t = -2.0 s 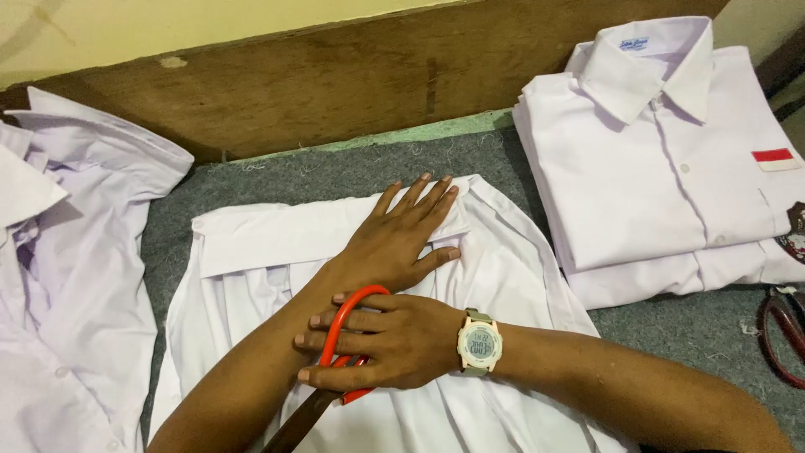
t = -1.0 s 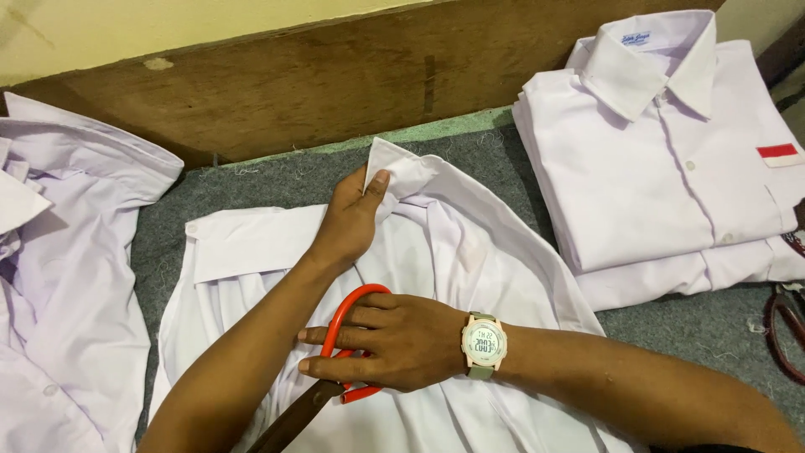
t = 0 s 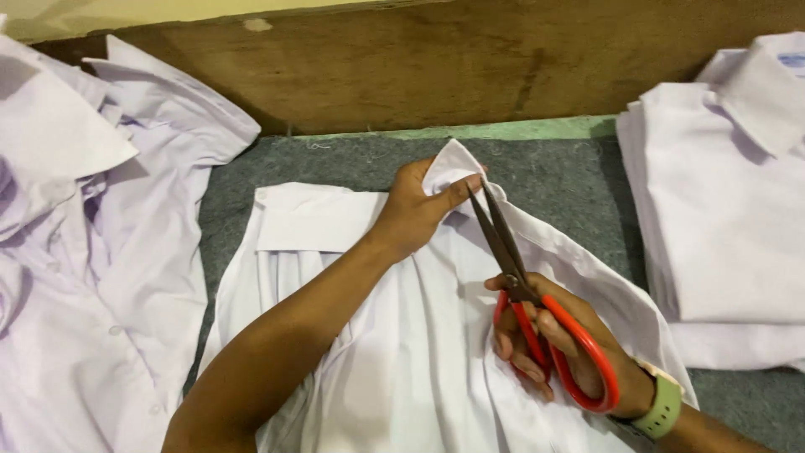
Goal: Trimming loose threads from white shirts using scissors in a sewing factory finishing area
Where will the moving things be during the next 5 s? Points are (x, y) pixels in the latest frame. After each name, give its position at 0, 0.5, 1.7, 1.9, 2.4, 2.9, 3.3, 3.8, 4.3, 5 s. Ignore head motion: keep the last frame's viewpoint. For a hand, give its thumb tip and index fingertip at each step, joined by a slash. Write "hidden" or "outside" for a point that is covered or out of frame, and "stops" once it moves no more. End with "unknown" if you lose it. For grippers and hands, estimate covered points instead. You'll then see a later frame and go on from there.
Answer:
scissors with bright red handles: (521, 292) (552, 312) (564, 316) (564, 314) (561, 319) (561, 332) (561, 331) (564, 339) (575, 347) (579, 321)
unbuttoned white shirt: (409, 333) (413, 291) (429, 254) (423, 252) (424, 251) (418, 253) (420, 250) (420, 249) stops
left hand: (477, 177)/(481, 177) (480, 176)/(473, 181) (481, 188)/(466, 178) (482, 187)/(464, 180) (479, 189)/(464, 179) (481, 198)/(469, 186) (480, 201)/(478, 185) (474, 203)/(479, 192) (477, 199)/(482, 183) (478, 192)/(479, 169)
right hand: (535, 311)/(485, 287) (566, 336)/(523, 310) (594, 330)/(532, 331) (593, 325)/(532, 331) (582, 340)/(533, 329) (576, 354)/(537, 340) (583, 349)/(536, 343) (571, 362)/(537, 345) (571, 373)/(544, 353) (573, 336)/(587, 299)

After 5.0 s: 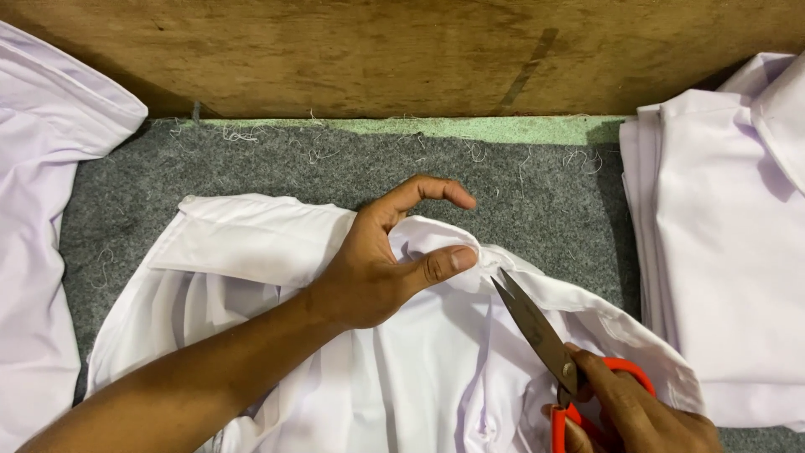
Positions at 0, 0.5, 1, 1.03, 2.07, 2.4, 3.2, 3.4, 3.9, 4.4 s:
scissors with bright red handles: (569, 380) (565, 365) (567, 361) (567, 361) (562, 351) (561, 352) (558, 349) (554, 348) (549, 343) (546, 342)
left hand: (469, 251)/(468, 212) (474, 268)/(473, 220) (470, 257)/(470, 216) (469, 251)/(469, 213) (473, 259)/(488, 239) (471, 263)/(482, 252) (467, 241)/(472, 247) (470, 243)/(474, 246) (478, 247)/(481, 252) (478, 249)/(481, 255)
right hand: (562, 398)/(578, 354) (564, 388)/(580, 336) (566, 385)/(583, 333) (567, 384)/(582, 333) (563, 376)/(578, 327) (563, 377)/(576, 325) (561, 378)/(573, 326) (558, 374)/(571, 325) (551, 371)/(565, 319) (548, 372)/(557, 316)

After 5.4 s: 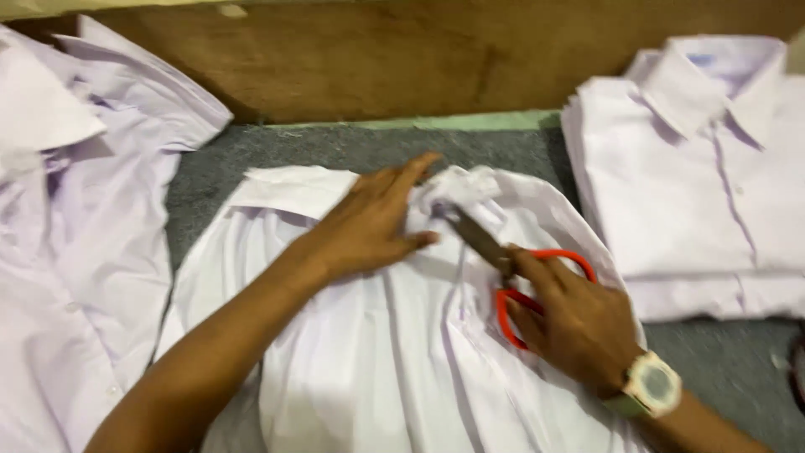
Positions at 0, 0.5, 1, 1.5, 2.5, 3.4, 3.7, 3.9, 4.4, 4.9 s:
scissors with bright red handles: (507, 264) (450, 332) (451, 327) (450, 262) (364, 180) stops
unbuttoned white shirt: (396, 327) (404, 351) (399, 304) (399, 304) (388, 284) stops
left hand: (438, 241)/(439, 157) (382, 223)/(378, 184) (343, 102)/(318, 53) (229, 146)/(237, 149) (247, 170)/(247, 148) (268, 145)/(266, 134) (223, 121)/(244, 132) (222, 126)/(222, 121) (258, 148)/(262, 141) (260, 144)/(251, 126)
right hand: (510, 299)/(511, 250) (471, 322)/(445, 323) (477, 318)/(446, 314) (471, 285)/(445, 248) (378, 204)/(359, 168) stops

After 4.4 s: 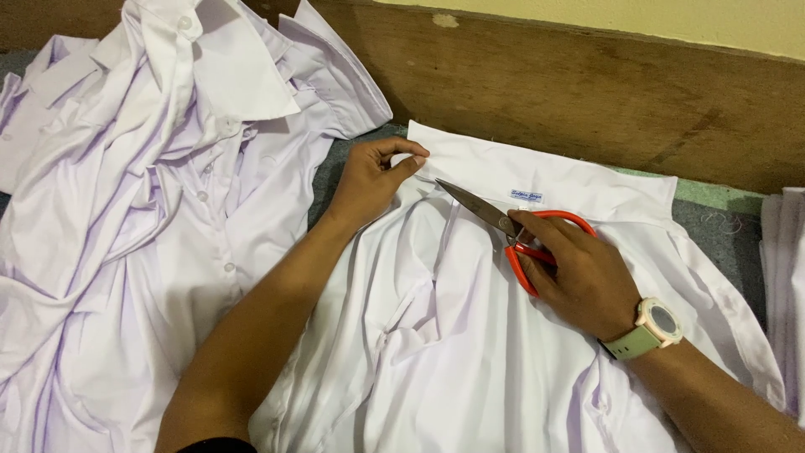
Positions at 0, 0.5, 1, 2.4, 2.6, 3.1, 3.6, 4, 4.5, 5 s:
scissors with bright red handles: (514, 228) (515, 227) (514, 229) (514, 230) (511, 234) (501, 256) (488, 283) stops
left hand: (415, 159)/(421, 153) (422, 158)/(418, 138) (419, 164)/(425, 158) (419, 163)/(424, 159) (417, 167)/(422, 159) (413, 176)/(421, 160) (406, 179)/(414, 168) (402, 174)/(417, 160) (415, 172)/(417, 159) (411, 165)/(419, 148)
right hand: (521, 256)/(515, 211) (523, 256)/(515, 212) (523, 257)/(516, 210) (524, 256)/(516, 210) (523, 264)/(513, 222) (512, 275)/(496, 245) (505, 291)/(486, 272) stops

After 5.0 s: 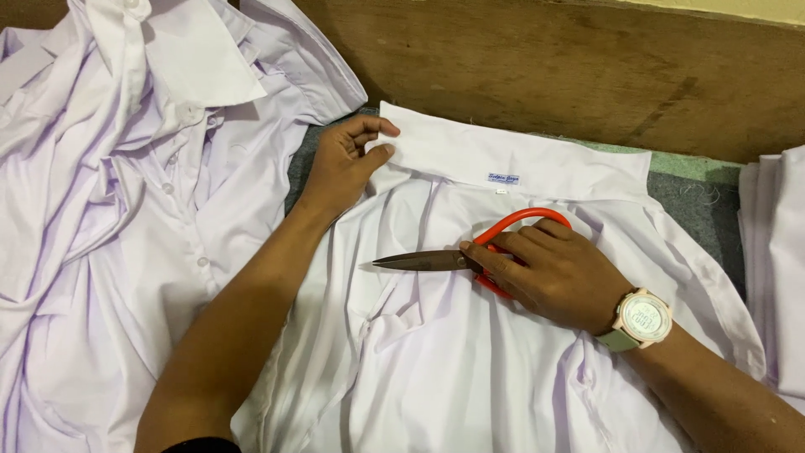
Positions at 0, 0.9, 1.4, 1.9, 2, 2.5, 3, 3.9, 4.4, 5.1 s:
scissors with bright red handles: (470, 259) (500, 226) (493, 258) (505, 220) (519, 201) (655, 156) (680, 172) (441, 290) (442, 302) (478, 235)
unbuttoned white shirt: (478, 315) (484, 318) (481, 317) (482, 315) (480, 311) (484, 311) (495, 315) (495, 326) stops
left hand: (387, 149)/(394, 131) (383, 147)/(365, 120) (385, 243)/(390, 157) (392, 200)/(377, 148) (397, 214)/(385, 146) (364, 185)/(333, 144) (351, 140)/(349, 147) (393, 220)/(398, 221) (347, 208)/(367, 185) (226, 225)/(268, 181)
right hand: (488, 270)/(464, 248) (515, 250)/(496, 207) (515, 287)/(499, 260) (511, 255)/(510, 207) (534, 235)/(529, 186) (631, 208)/(672, 152) (678, 206)/(699, 167) (454, 272)/(446, 275) (449, 303)/(434, 287) (487, 269)/(484, 217)

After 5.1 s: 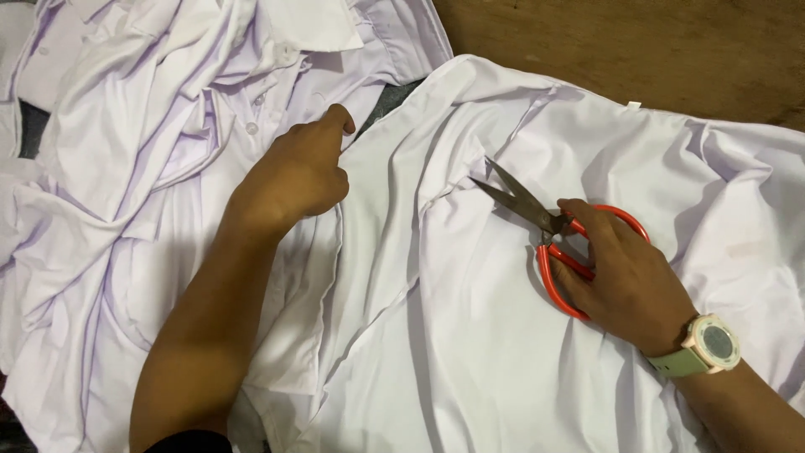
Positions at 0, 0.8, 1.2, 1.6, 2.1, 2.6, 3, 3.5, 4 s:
scissors with bright red handles: (555, 225) (589, 212) (619, 199) (635, 192) (630, 193) (631, 196) (620, 198) (607, 204) (621, 207)
left hand: (308, 178)/(347, 138) (399, 185)/(415, 181) (395, 261)/(405, 215) (392, 253)/(370, 240) (380, 260)/(364, 257) (423, 243)/(442, 195) (428, 266)/(453, 233) (437, 265)/(462, 248) (458, 238)/(461, 235)
right hand: (558, 261)/(565, 207) (597, 254)/(609, 195) (626, 249)/(637, 187) (626, 233)/(652, 185) (627, 234)/(648, 177) (624, 231)/(649, 181) (613, 237)/(638, 180) (604, 239)/(621, 191) (620, 242)/(635, 193)

